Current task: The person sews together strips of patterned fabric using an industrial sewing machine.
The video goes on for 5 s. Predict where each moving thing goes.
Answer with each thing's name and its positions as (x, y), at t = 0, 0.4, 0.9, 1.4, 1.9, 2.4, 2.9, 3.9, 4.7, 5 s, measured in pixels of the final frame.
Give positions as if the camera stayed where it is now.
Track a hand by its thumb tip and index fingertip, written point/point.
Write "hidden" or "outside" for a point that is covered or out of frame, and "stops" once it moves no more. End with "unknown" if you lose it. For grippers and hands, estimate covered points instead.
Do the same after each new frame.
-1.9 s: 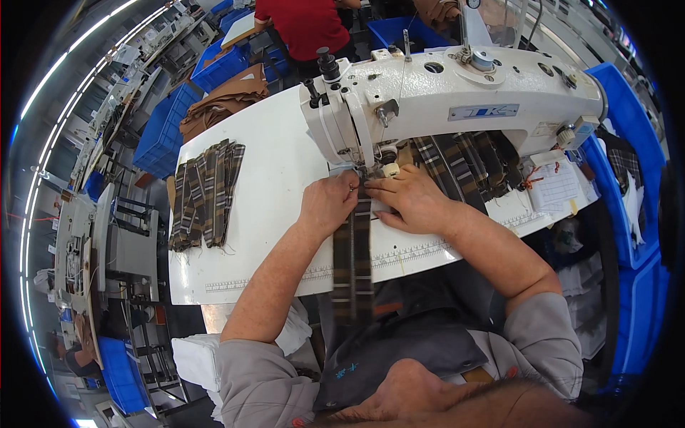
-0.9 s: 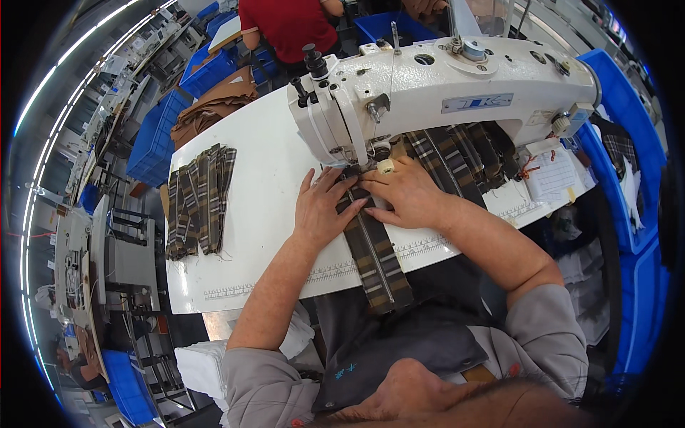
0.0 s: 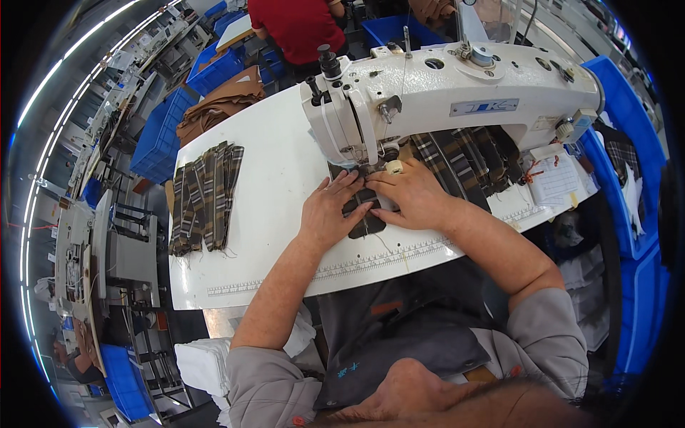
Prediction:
brown plaid fabric strip: (359, 199) (354, 181) (296, 161) (248, 146) (221, 189) stops
brown plaid fabric strip: hidden hidden hidden hidden (459, 179) (389, 256) (374, 252) (368, 223) (353, 185) (351, 174)
left hand: (365, 206)/(358, 182) (363, 201)/(357, 181) (346, 175)/(350, 170) (243, 201)/(245, 202) (312, 232)/(313, 209) (368, 227)/(366, 198) (354, 202)/(358, 181) (364, 211)/(361, 181) (362, 201)/(359, 181) (355, 184)/(352, 172)
right hand: (377, 213)/(371, 185) (376, 212)/(373, 186) (380, 205)/(379, 189) (418, 165)/(421, 139) (439, 169)/(445, 130) (379, 250)/(384, 223) (377, 219)/(374, 189) (378, 215)/(374, 185) stops

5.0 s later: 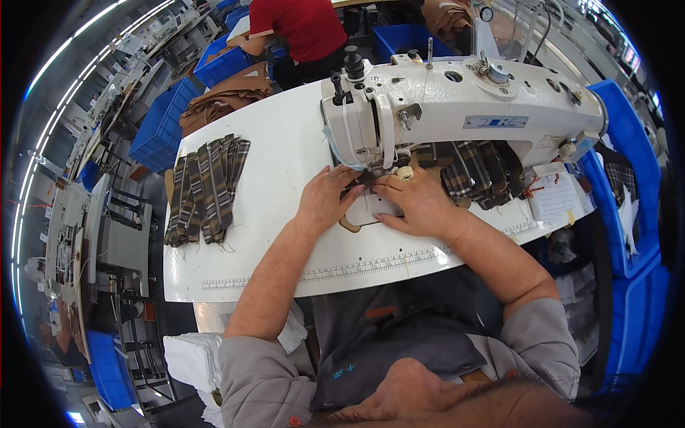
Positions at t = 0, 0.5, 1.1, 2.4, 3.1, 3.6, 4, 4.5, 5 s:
brown plaid fabric strip: (356, 178) (298, 219) (376, 259) (366, 210) (359, 183) (287, 178) (238, 176) (225, 190) (225, 190)
brown plaid fabric strip: hidden hidden hidden hidden hidden hidden hidden (471, 190) (399, 254)
left hand: (360, 187)/(357, 176) (351, 191)/(351, 190) (368, 207)/(365, 188) (367, 213)/(366, 186) (364, 203)/(363, 180) (348, 178)/(355, 171) (242, 219)/(245, 211) (299, 238)/(305, 223) (401, 243)/(408, 208)
right hand: (381, 218)/(380, 191) (384, 215)/(381, 193) (382, 212)/(379, 193) (381, 219)/(379, 190) (380, 220)/(379, 192) (406, 177)/(409, 165) (427, 169)/(422, 149) (447, 165)/(441, 158) (410, 322)/(398, 310)

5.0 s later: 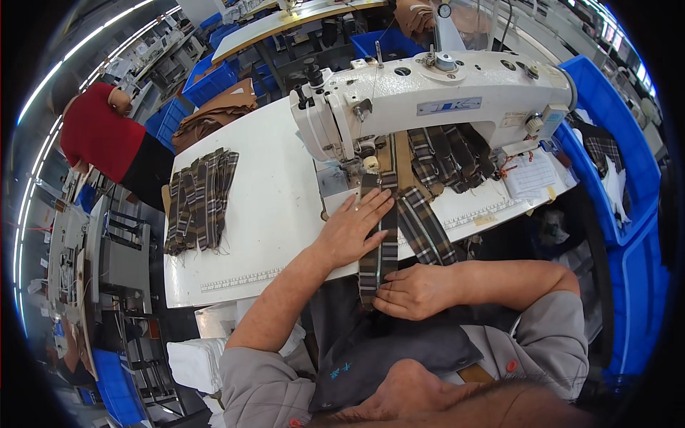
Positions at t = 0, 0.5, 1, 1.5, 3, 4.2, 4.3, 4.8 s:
brown plaid fabric strip: (379, 242) (347, 265) (339, 254) (350, 255) (361, 246) (346, 198) (342, 192) (332, 174)
brown plaid fabric strip: (426, 226) (415, 229) (443, 191) (425, 170) stops
left hand: (381, 232)/(385, 200) (337, 262)/(344, 229) (355, 251)/(334, 203) (358, 224)/(347, 196) (353, 213)/(346, 186) (349, 215)/(344, 187) (349, 214)/(344, 188) (346, 201)/(342, 180)
right hand: (396, 305)/(382, 294) (409, 261)/(409, 210) (398, 133)/(399, 106) (365, 214)/(362, 200) (364, 207)/(357, 187) (364, 215)/(356, 186) stops

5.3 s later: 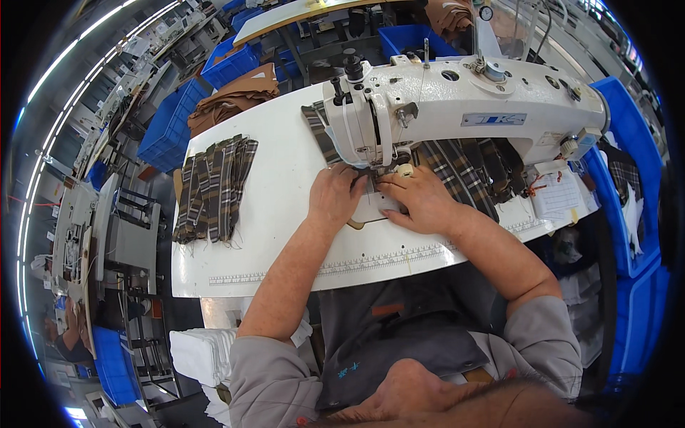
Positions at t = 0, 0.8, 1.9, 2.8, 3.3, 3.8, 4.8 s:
brown plaid fabric strip: (330, 146) (328, 264) (377, 245) (369, 208) (360, 183) (331, 143) (217, 198)
brown plaid fabric strip: (456, 179) (456, 179) (456, 179) (456, 179) (456, 179) (456, 179) (443, 210)
left hand: (362, 181)/(356, 174) (349, 257)/(343, 230) (379, 221)/(367, 187) (383, 224)/(376, 198) (375, 209)/(370, 187) (360, 185)/(360, 173) (308, 235)/(310, 215)
right hand: (389, 214)/(383, 189) (386, 217)/(380, 196) (388, 215)/(383, 189) (388, 216)/(382, 187) (390, 213)/(384, 187) (389, 211)/(387, 191) (437, 221)/(439, 176)

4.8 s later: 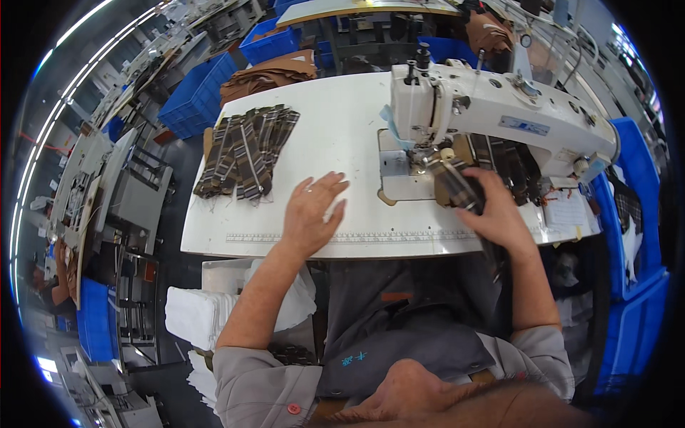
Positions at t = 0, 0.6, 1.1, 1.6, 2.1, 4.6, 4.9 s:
brown plaid fabric strip: (469, 201) (398, 241) (401, 233) (402, 211) (400, 189) (401, 235) (407, 227)
left hand: (340, 205)/(346, 186) (402, 206)/(401, 179) (404, 195)/(405, 168) stops
right hand: (461, 212)/(468, 172) (413, 209)/(412, 184) (416, 202)/(416, 176) (413, 206)/(414, 175) (413, 205)/(415, 176) (414, 196)/(416, 178) (409, 202)/(416, 178)

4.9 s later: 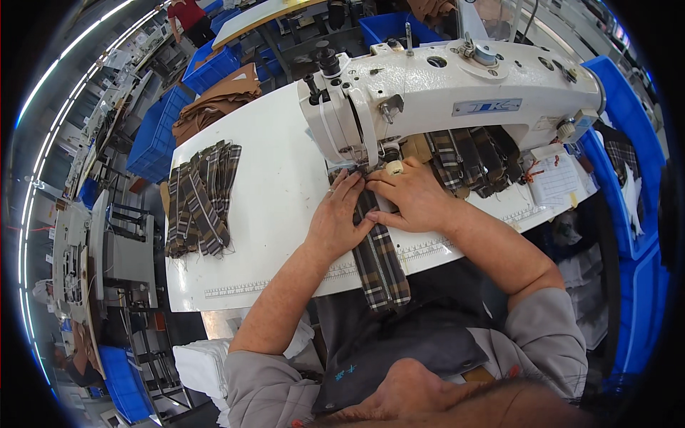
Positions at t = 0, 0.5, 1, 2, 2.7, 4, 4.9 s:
brown plaid fabric strip: (375, 246) (363, 215) (355, 193) (317, 137) (219, 193) stops
brown plaid fabric strip: hidden hidden hidden hidden hidden (404, 167) (370, 267)
left hand: (369, 212)/(361, 182) (368, 211)/(360, 184) (365, 208)/(359, 185) (338, 181)/(344, 172) (260, 245)/(261, 226) (399, 195)/(396, 190) (352, 203)/(354, 205)
right hand: (372, 217)/(374, 187) (372, 217)/(373, 187) (374, 217)/(374, 186) (378, 208)/(376, 186) (402, 191)/(405, 172) (420, 210)/(415, 184) (370, 218)/(370, 195)

